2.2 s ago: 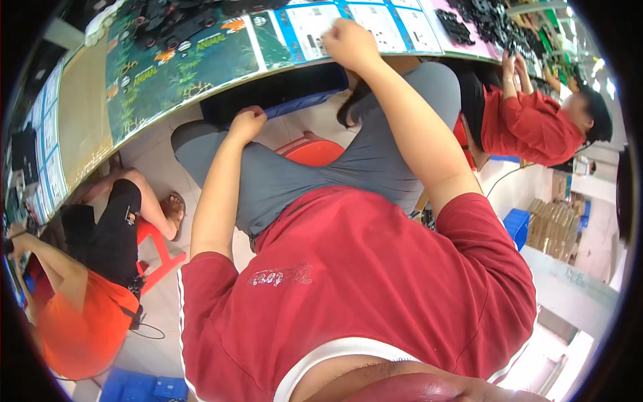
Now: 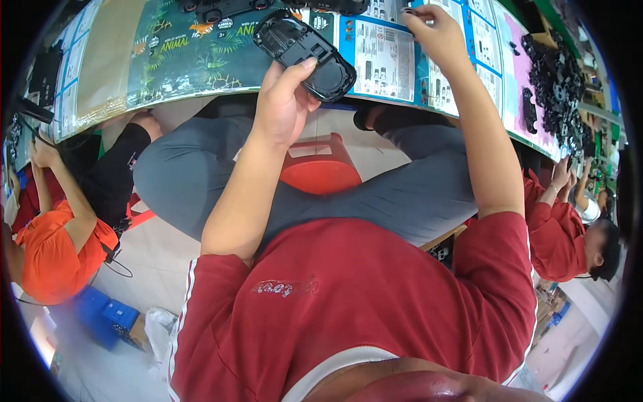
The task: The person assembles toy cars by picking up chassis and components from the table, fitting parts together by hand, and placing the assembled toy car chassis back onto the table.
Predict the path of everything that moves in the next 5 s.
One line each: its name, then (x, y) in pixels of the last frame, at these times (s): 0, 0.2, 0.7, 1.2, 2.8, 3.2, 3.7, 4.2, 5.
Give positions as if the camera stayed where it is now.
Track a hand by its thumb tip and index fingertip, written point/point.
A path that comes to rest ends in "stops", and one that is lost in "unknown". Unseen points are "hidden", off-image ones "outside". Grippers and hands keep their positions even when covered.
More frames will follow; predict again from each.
black toy car body shell: (304, 56) (310, 61) (323, 62) (332, 62) hidden hidden hidden hidden hidden
black wheeled toy car chassis: (414, 9) (432, 25) (436, 33) (432, 35) (126, 50) (100, 73) (101, 63) stops
black toy car body shell: hidden hidden hidden hidden (540, 120) (540, 120) (517, 75) (352, 34) (345, 41)
black wheeled toy car chassis: hidden hidden hidden hidden hidden hidden hidden outside (447, 8)
left hand: (306, 59)/(313, 46) (313, 58)/(323, 44) (334, 65)/(338, 51) (338, 63)/(342, 54) (118, 59)/(124, 51) (82, 77)/(89, 75) (200, 19)/(203, 7) (322, 24)/(337, 35) (319, 52)/(329, 30)
right hand: (413, 17)/(415, 16) (448, 26)/(438, 24) (438, 37)/(459, 34) (436, 52)/(447, 25) (450, 66)/(460, 43) (498, 74)/(511, 65) (504, 78)/(515, 75) outside (448, 19)/(463, 17)

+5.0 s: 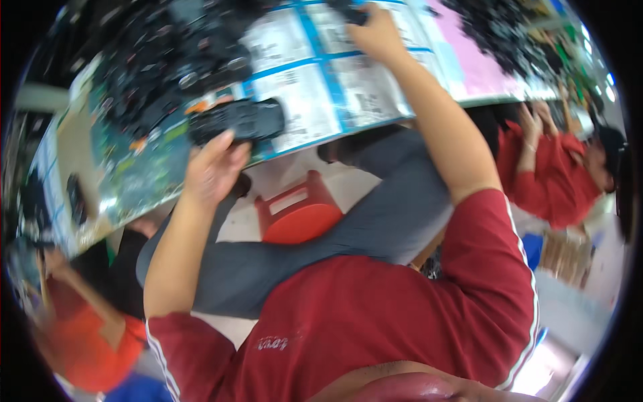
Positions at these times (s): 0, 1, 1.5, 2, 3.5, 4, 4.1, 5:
black toy car body shell: (237, 122) (260, 137) (248, 149) hidden hidden hidden hidden hidden
black wheeled toy car chassis: (350, 10) (251, 116) (250, 121) (237, 119) (85, 189) stops
black toy car body shell: hidden hidden hidden hidden hidden (447, 58) (447, 58) (235, 129)
left hand: (233, 132)/(238, 101) (263, 135)/(266, 117) (264, 139)/(266, 125) (246, 113)/(260, 113) (99, 197)/(77, 210) (219, 145)/(216, 127) (230, 147)/(227, 130) (234, 130)/(241, 107)
right hand: (354, 21)/(370, 10) (305, 120)/(283, 86) (304, 129)/(279, 97) (277, 139)/(262, 96) (296, 107)/(295, 97) (306, 100)/(305, 86) (327, 83)/(327, 68) (268, 68)/(266, 39)

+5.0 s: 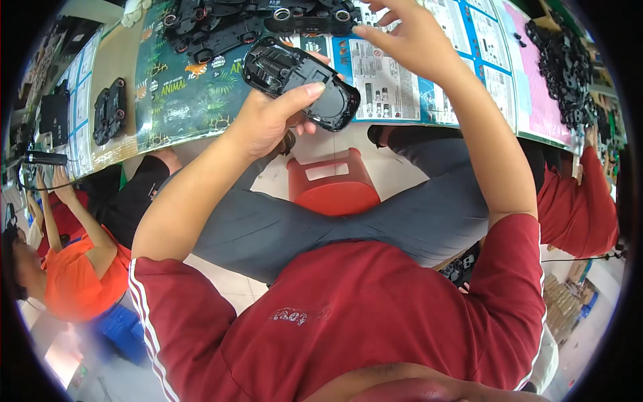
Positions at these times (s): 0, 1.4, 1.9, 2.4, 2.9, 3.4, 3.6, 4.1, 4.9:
black toy car body shell: (301, 83) (295, 76) (290, 76) (300, 72) hidden hidden hidden hidden hidden
black wheeled toy car chassis: hidden (411, 51) (403, 46) (338, 75) (291, 74) (143, 101) (141, 103) (136, 91) (134, 101)
left hand: (319, 81)/(326, 61) (306, 76)/(317, 78) (302, 76)/(315, 78) (325, 98)/(330, 93) (289, 77)/(301, 76) (140, 96)/(142, 100) (138, 94)/(127, 102) (150, 100)/(119, 97) (285, 68)/(278, 59)
right hand: (364, 32)/(367, 4) (445, 48)/(427, 14) (397, 50)/(416, 27) (354, 104)/(360, 58) (344, 111)/(335, 68) (365, 102)/(358, 77) (363, 102)/(357, 77) (365, 102)/(360, 78) (354, 49)/(359, 14)

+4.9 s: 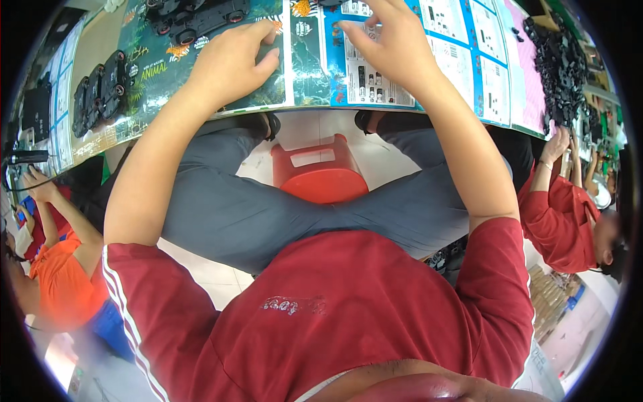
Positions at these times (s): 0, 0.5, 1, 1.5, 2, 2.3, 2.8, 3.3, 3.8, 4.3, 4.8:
black wheeled toy car chassis: hidden outside (387, 28) (401, 25) (419, 53) (427, 50) (434, 44) (414, 21) (411, 24) (409, 19) (403, 24)
left hand: (274, 50)/(267, 40) (273, 52)/(268, 43) (280, 55)/(280, 37) (299, 66)/(305, 45) (297, 70)/(305, 54) (287, 71)/(296, 55) (288, 67)/(294, 54) (272, 51)/(275, 39) stops
right hand: (349, 31)/outside outside (410, 47)/(397, 12) (420, 48)/(416, 13) (445, 77)/(436, 40) (444, 77)/(441, 40) (446, 70)/(449, 38) (424, 52)/(425, 30) (423, 55)/(424, 33) (418, 49)/(418, 30) (413, 51)/(414, 33)

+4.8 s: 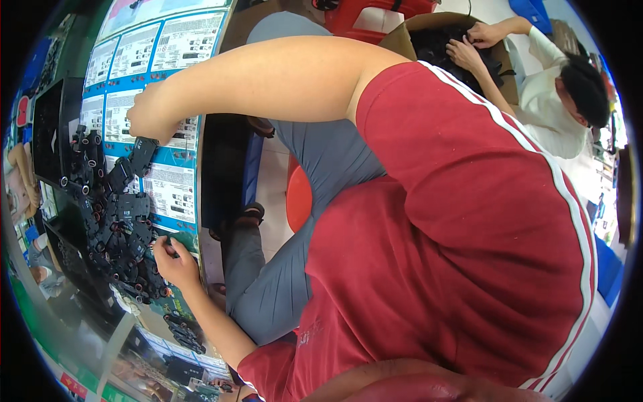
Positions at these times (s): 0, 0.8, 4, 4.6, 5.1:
black wheeled toy car chassis: (144, 153) (152, 147) (139, 117) outside outside
black toy car body shell: hidden hidden (163, 28) outside outside
right hand: (165, 139)/(152, 133) (174, 135)/(151, 127) (163, 114)/(137, 108) outside outside

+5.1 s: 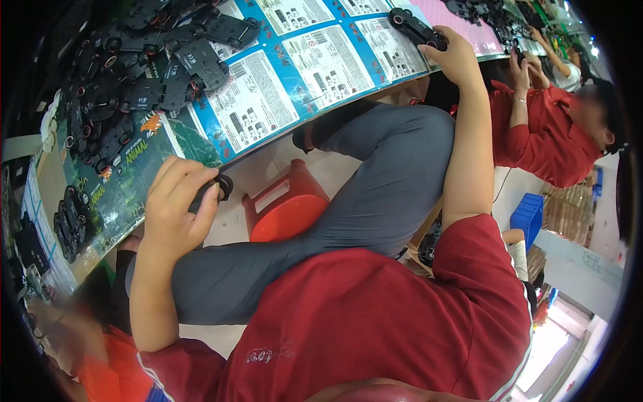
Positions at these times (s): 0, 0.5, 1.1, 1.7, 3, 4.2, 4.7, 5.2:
black wheeled toy car chassis: (418, 29) (413, 27) (146, 192) (94, 206) (65, 229) (56, 238) hidden hidden
black wheeled toy car chassis: hidden hidden hidden hidden hidden (209, 49) (308, 34) (334, 40)
left hand: (212, 187)/(213, 172) (223, 187)/(223, 173) (183, 145)/(215, 125) (92, 198)/(103, 201) (76, 230)/(66, 233) (178, 144)/(174, 131) (176, 147)/(171, 136) (174, 149)/(170, 136)
right hand: (425, 49)/(434, 30) (416, 44)/(431, 25) (240, 192)/(227, 141) (262, 196)/(252, 178) (267, 208)/(251, 192) (201, 66)/(222, 29) (307, 29)/outside (357, 50)/(343, 22)

